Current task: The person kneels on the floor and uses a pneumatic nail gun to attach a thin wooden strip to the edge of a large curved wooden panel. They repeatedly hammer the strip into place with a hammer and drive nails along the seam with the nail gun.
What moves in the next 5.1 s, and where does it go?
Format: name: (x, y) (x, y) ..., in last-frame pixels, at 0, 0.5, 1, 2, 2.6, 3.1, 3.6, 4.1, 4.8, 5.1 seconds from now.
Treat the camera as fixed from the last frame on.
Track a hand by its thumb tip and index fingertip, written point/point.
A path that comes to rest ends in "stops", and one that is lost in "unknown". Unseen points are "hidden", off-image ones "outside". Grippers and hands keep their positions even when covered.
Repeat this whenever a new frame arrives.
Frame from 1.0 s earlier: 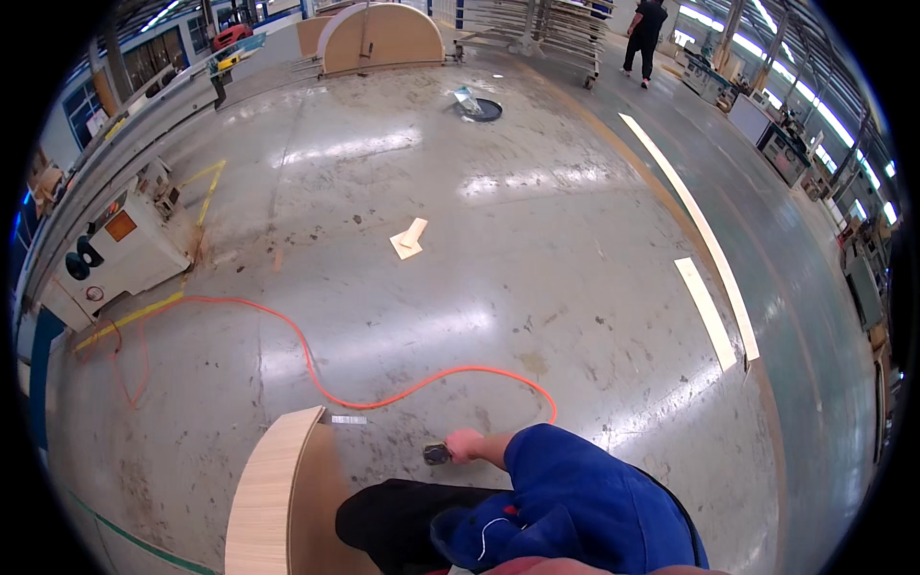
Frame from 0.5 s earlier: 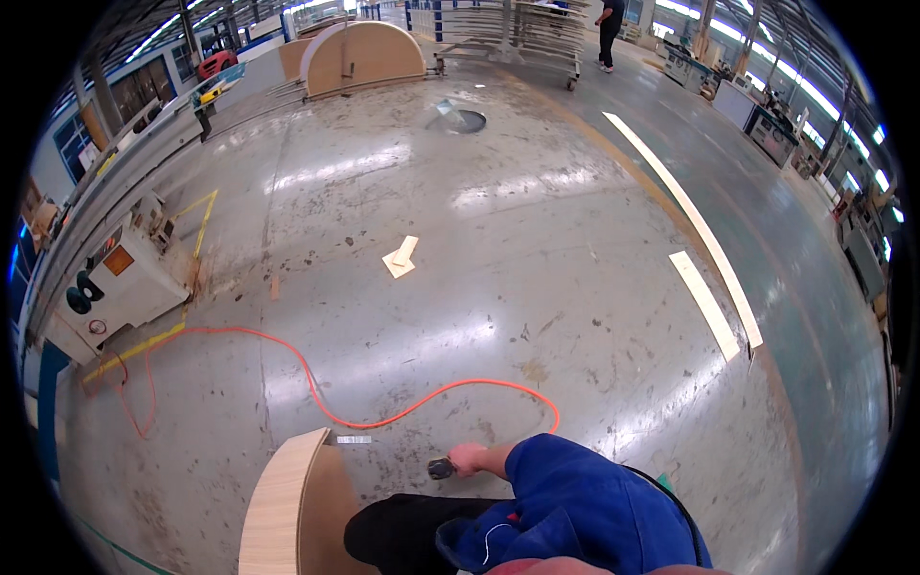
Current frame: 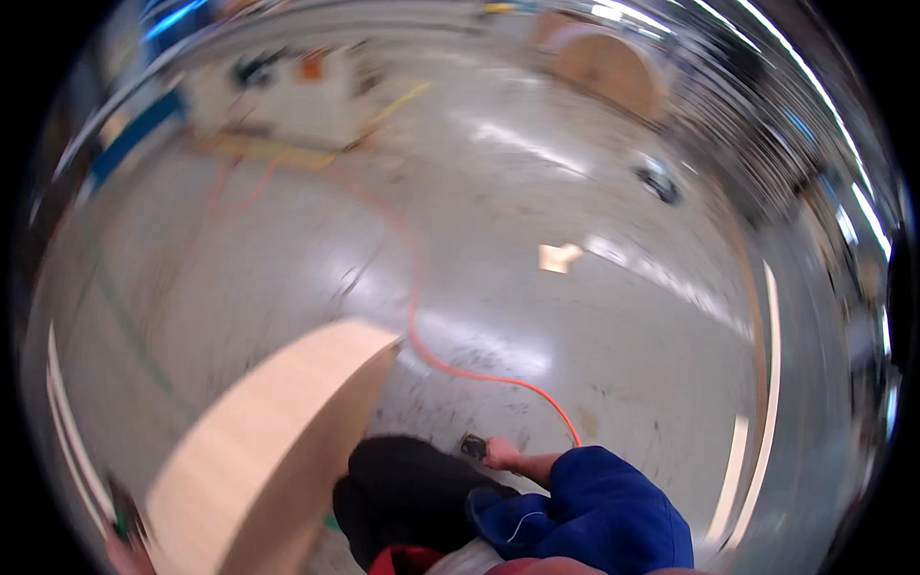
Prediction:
olive-green pneumatic nail gun: (477, 448) (461, 425) (451, 443) (357, 519) (262, 499) (257, 496) (255, 490) (453, 456) (568, 460) (565, 462)
green-handled claw hammer: (126, 517) (126, 529) (135, 552) outside outside outside outside (384, 545) (220, 531) hidden
left hand: (124, 528)/(107, 516) (128, 508)/(118, 507) (123, 509)/(115, 513) (340, 518)/(336, 489) (240, 522)/(252, 494) (232, 521)/(247, 493) (231, 516)/(242, 488) (385, 554)/(367, 546) outside outside/(150, 568)
right hand: (486, 459)/(488, 453) (470, 448)/(474, 439) (461, 453)/(463, 445) (356, 534)/(331, 497) (206, 515)/(215, 493) (200, 510)/(212, 492) (199, 497)/(211, 482) (452, 464)/(449, 458) (567, 469)/(574, 460) (563, 468)/(566, 466)

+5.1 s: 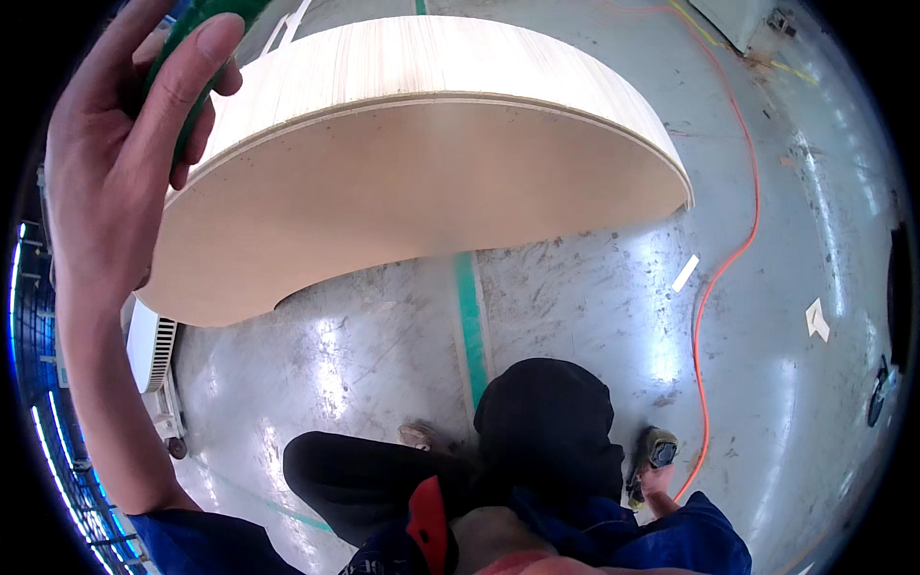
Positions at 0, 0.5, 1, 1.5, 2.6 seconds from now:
green-handled claw hammer: (208, 36) (354, 62) (478, 182) (482, 338) (493, 341)
left hand: (240, 67)/outside (329, 54)/outside (467, 228)/(513, 176) (498, 352)/(505, 341) (499, 357)/(491, 340)

